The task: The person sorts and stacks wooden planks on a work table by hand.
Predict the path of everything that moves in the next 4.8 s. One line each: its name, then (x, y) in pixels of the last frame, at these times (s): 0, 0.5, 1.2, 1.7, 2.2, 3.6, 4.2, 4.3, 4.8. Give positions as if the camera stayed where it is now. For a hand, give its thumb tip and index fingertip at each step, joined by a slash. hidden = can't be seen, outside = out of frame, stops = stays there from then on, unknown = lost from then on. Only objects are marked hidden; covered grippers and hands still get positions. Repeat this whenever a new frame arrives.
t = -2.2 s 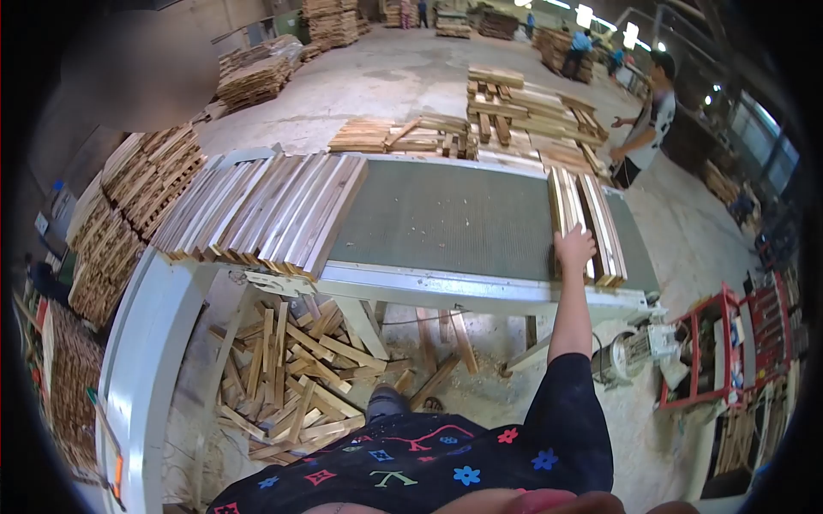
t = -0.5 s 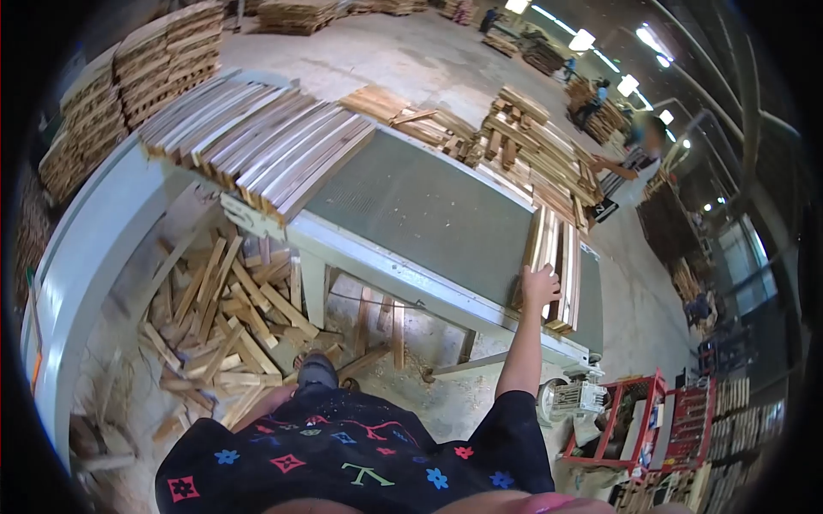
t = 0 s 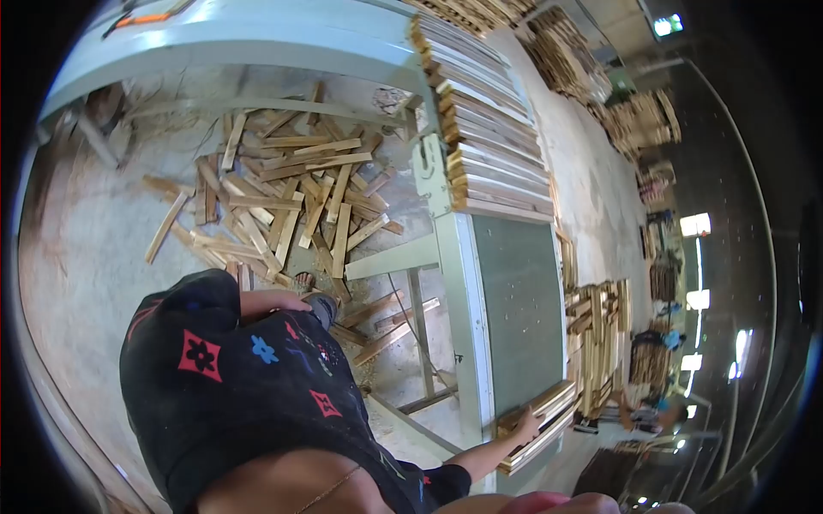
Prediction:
first bundle of wooden planks: (538, 409) (506, 380) (442, 354) (434, 356) (437, 354) (434, 342) (430, 348) (428, 349) (478, 283)
left hand: (311, 309)/(293, 311) (430, 350)/(418, 370) (431, 334)/(434, 364) (409, 336)/(404, 373) (406, 343)/(405, 375) (404, 336)/(410, 372) (392, 340)/(399, 368) (386, 340)/(387, 367) (409, 289)/(417, 321)
right hand: (527, 408)/(547, 415) (470, 402)/(502, 404) (441, 383)/(445, 376) (439, 380)/(448, 373) (439, 375)/(453, 370) (487, 424)/(508, 426) (459, 365)/(482, 366) (439, 355)/(482, 363) (475, 269)/(524, 277)

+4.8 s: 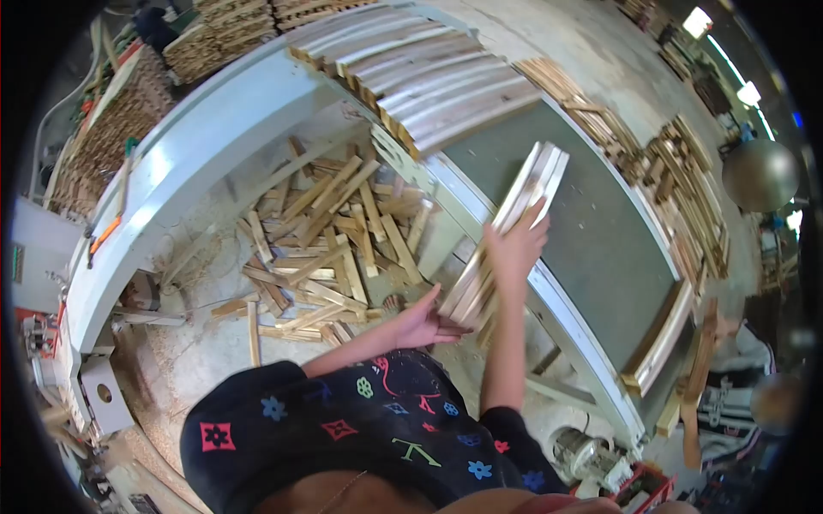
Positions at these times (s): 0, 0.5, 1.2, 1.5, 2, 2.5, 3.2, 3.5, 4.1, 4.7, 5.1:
first bundle of wooden planks: (508, 234) (486, 122) stops
second bundle of wooden planks: (660, 337) (660, 337) (660, 337) (660, 337) (660, 337) (660, 337) (660, 337) (660, 337) (660, 337) (654, 322) (641, 321)
left hand: (438, 286)/(468, 307) (332, 355)/(333, 348) (391, 244)/(395, 248) (371, 271)/(378, 268) (361, 282)/(367, 280) (349, 278)/(356, 288) (344, 283)/(352, 297) (347, 293)/(354, 305) (348, 279)/(352, 288) (316, 284)/(317, 298) (381, 234)/(386, 244)
right hand: (489, 227)/(547, 201) (524, 159)/(548, 152) (505, 165)/(518, 140) (499, 160)/(510, 137) (497, 156)/(507, 136) (489, 151)/(497, 135) (484, 146)/(493, 141) (486, 146)/(493, 142) (484, 144)/(489, 139) (639, 321)/(656, 330) (632, 310)/(657, 328)

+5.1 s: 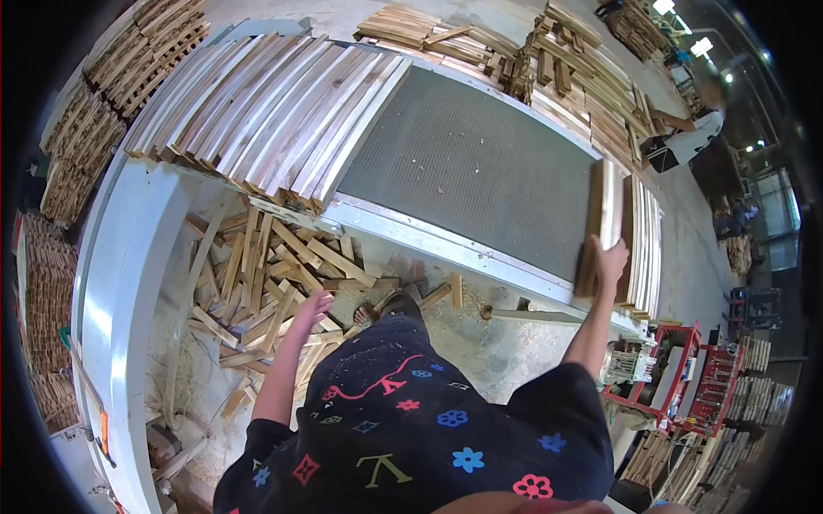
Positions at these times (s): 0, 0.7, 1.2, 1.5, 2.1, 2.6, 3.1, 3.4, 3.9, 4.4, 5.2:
second bundle of wooden planks: (601, 229) (421, 258) (412, 263) (411, 267) (410, 268) (422, 250) (448, 238) (418, 250) (405, 263) (421, 245) (429, 245)
left hand: (319, 291)/(329, 293) (392, 256)/(428, 264) (385, 294)/(426, 300) (380, 294)/(422, 299) (382, 297)/(424, 297) (419, 297)/(448, 301) (392, 310)/(391, 266) (284, 278)/(335, 269) (352, 280)/(408, 290) (388, 272)/(430, 282) (398, 275)/(440, 282)
right hand: (592, 238)/(622, 241) (430, 272)/(437, 278) (507, 279)/(509, 261) (480, 285)/(469, 268) (500, 272)/(514, 264) (401, 265)/(443, 221) (461, 271)/(433, 223) (439, 259)/(384, 253) (389, 294)/(375, 269) (446, 188)/(457, 205) (369, 221)/(400, 200)

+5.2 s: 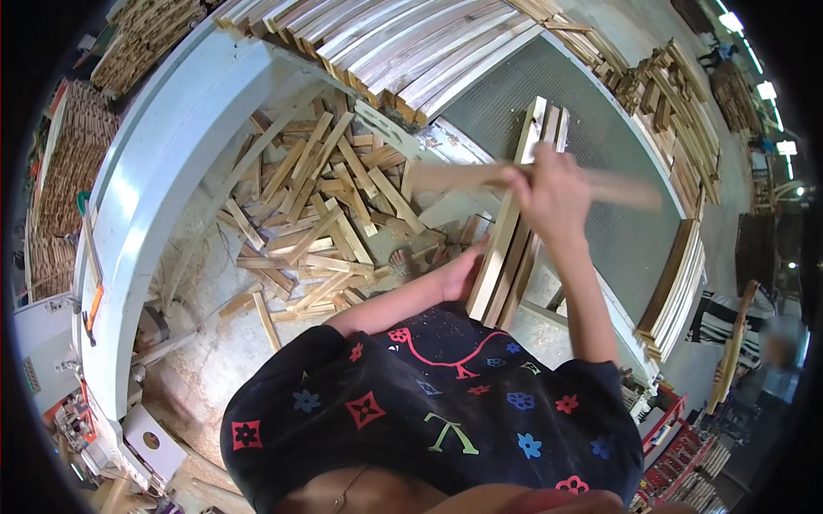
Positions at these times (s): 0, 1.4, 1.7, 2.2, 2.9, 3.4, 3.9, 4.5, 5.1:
second bundle of wooden planks: (518, 215) (488, 73) stops
third bundle of wooden planks: (669, 285) (669, 285) (669, 276) (611, 258) (506, 226) stops
left hand: (489, 231)/(523, 254) (327, 291)/(326, 302) (352, 280)/(351, 290) (484, 267)/(484, 271) (474, 224)/(503, 239) (465, 242)/(490, 262) (471, 245)/(502, 266) (468, 245)/(492, 261) (466, 242)/(492, 259)
right hand: (506, 168)/(535, 161) (660, 288)/(677, 305) (654, 283)/(670, 301) (591, 296)/(626, 296) (519, 241)/(522, 246) (549, 259)/(566, 243) (570, 262)/(568, 247) (532, 221)/(548, 205) (522, 228)/(551, 200)

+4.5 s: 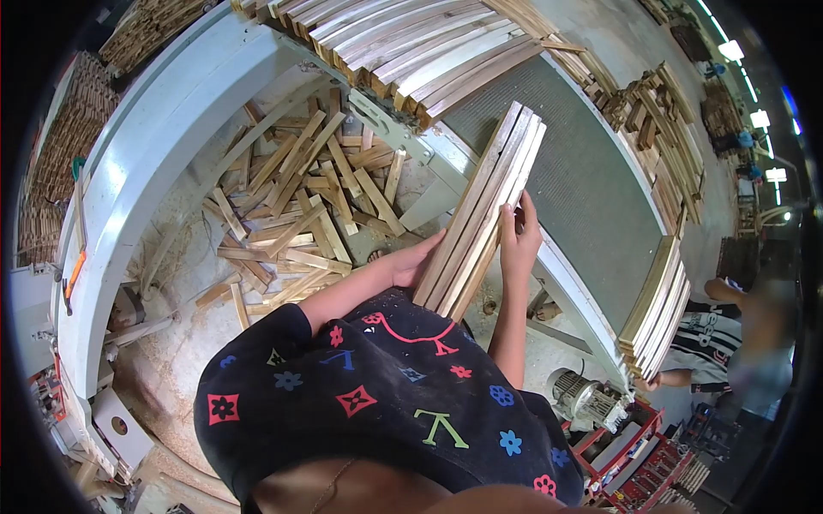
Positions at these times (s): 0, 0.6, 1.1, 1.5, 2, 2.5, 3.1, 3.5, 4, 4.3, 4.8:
third bundle of wooden planks: (482, 212) (480, 209) (476, 213) (486, 213) (486, 201) (455, 239) (518, 187) (496, 200) (492, 197) (485, 195) (486, 207)
left hand: (445, 228)/(468, 248) (443, 225)/(468, 246) (428, 242)/(455, 269) (456, 237)/(481, 270) (437, 222)/(446, 230) (398, 233)/(435, 258) (478, 217)/(505, 242) (457, 207)/(488, 229) (452, 209)/(481, 235) (447, 220)/(470, 236) (452, 221)/(489, 242)
right hand: (508, 205)/(524, 194) (497, 210)/(526, 186) (458, 275)/(434, 244) (479, 159)/(495, 139) (490, 203)/(491, 170) (443, 265)/(427, 218) (501, 184)/(549, 167) (501, 208)/(518, 197) (500, 229)/(512, 211) (493, 230)/(511, 209) (489, 237)/(508, 210)

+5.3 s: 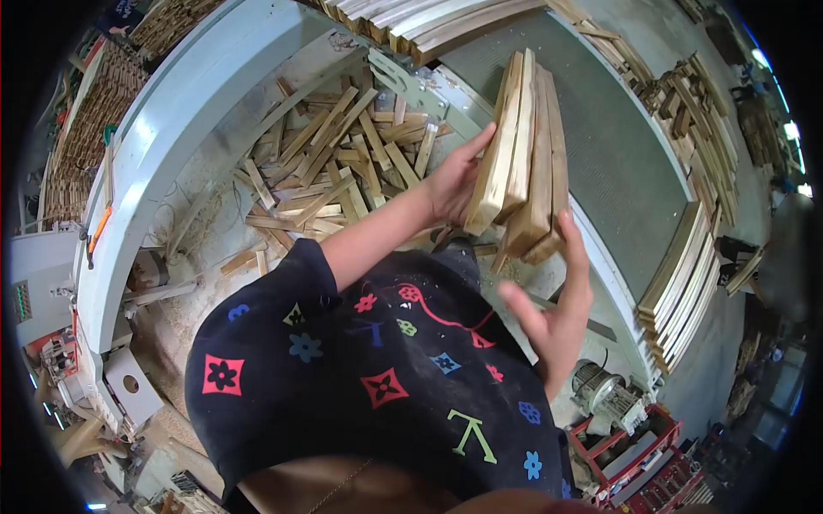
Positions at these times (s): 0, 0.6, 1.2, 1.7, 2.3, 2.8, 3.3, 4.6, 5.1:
third bundle of wooden planks: (521, 154) (506, 149) (490, 169) (486, 180) (476, 199) (468, 204) (478, 203) (496, 189) (496, 189)
left hand: (486, 125)/(536, 150) (477, 119)/(539, 149) (463, 171)/(516, 193) (446, 193)/(488, 208) (447, 197)/(481, 216) (436, 198)/(484, 221) (451, 224)/(481, 238) (462, 203)/(490, 223) (475, 214)/(504, 241)
right hand: (503, 280)/(568, 212) (495, 251)/(536, 206) (473, 279)/(475, 269) (658, 398)/(691, 357) (488, 208)/(503, 193) (428, 202)/(459, 166) (488, 151)/(517, 140) (431, 171)/(434, 128) (544, 149)/(550, 169)

